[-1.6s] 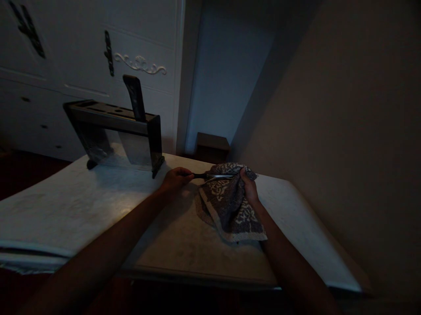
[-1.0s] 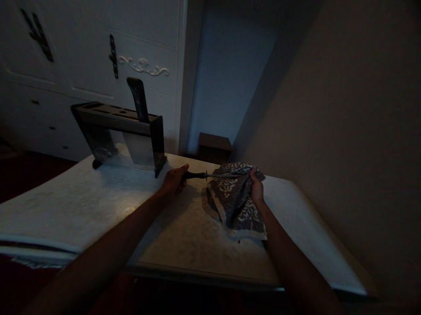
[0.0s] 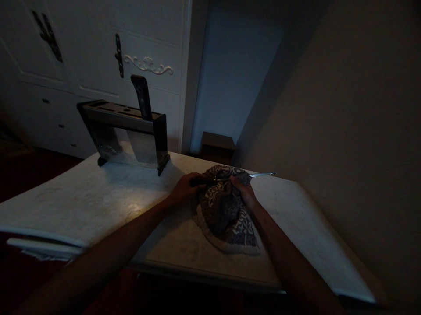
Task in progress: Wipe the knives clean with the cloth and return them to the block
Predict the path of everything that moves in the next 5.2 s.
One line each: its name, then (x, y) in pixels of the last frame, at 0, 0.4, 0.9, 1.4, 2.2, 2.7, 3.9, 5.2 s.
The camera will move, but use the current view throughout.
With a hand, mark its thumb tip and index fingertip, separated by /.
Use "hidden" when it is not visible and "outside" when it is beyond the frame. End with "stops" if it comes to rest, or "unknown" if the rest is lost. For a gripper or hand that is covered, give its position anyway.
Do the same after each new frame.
black-handled honing steel: (233, 178) (232, 177) (229, 163) (222, 157) (228, 170) (230, 170) (232, 177) (243, 183)
gray patterned cloth: (226, 210) (224, 212) (220, 212) (219, 214) (220, 215) (221, 215) (221, 215) (224, 222)
left hand: (207, 187)/(207, 179) (204, 184)/(206, 178) (204, 179)/(204, 175) (205, 175)/(203, 174) (205, 177)/(202, 190) (211, 187)/(208, 179) (208, 186)/(204, 180) (214, 191)/(213, 186)
right hand: (231, 177)/(229, 175) (226, 182)/(225, 178) (218, 189)/(217, 181) (218, 187)/(217, 180) (218, 189)/(215, 183) (218, 188)/(217, 181) (221, 183)/(221, 180) (224, 191)/(221, 187)

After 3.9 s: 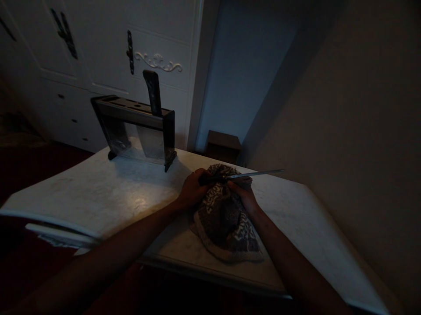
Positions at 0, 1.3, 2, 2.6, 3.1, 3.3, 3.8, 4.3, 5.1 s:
black-handled honing steel: (239, 176) (251, 183) (251, 181) (248, 181) (248, 183) (247, 181) (245, 180) (243, 176) (238, 174)
gray patterned cloth: (226, 214) (229, 221) stops
left hand: (214, 184)/(211, 178) (221, 189)/(219, 184) (222, 187)/(218, 187) (220, 185)/(212, 191) (222, 186)/(216, 190) (222, 189)/(217, 188) (223, 192)/(218, 187) (224, 191)/(220, 187) (226, 192)/(222, 189)
right hand: (228, 182)/(228, 179) (231, 189)/(227, 186) (231, 186)/(226, 184) (230, 189)/(225, 182) (231, 190)/(226, 185) (229, 188)/(225, 183) (227, 182)/(229, 180) (230, 182)/(233, 184) (234, 177)/(236, 184)

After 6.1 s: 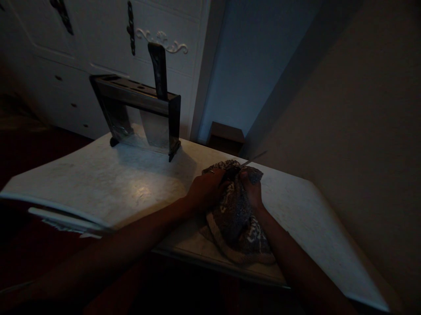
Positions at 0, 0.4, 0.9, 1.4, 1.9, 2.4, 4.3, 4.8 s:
black-handled honing steel: (241, 165) (238, 164) (241, 167) (240, 168) (247, 163) (248, 166) (262, 161) (255, 157)
left hand: (228, 182)/(224, 177) (224, 179)/(221, 174) (225, 183)/(227, 177) (225, 183)/(224, 177) (228, 171)/(225, 172) (230, 170)/(226, 178) (238, 188)/(228, 170) (231, 191)/(236, 172)

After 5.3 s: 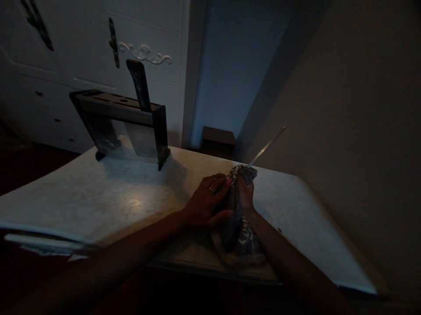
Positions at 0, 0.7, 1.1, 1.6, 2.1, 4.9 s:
black-handled honing steel: (253, 162) (250, 161) (250, 162) (252, 166) (247, 168) (197, 161)
gray patterned cloth: (237, 219) (229, 215) (225, 213) (227, 216) (224, 217) (219, 201)
left hand: (232, 218)/(233, 183) (221, 196)/(230, 187) (216, 190)/(223, 181) (215, 183)/(216, 179) (218, 185)/(216, 176) (143, 133)/(149, 141)

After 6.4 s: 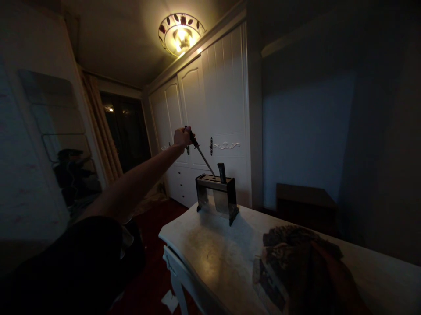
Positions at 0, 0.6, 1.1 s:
left hand: (189, 126)/(191, 131) (201, 129)/(202, 134) unknown

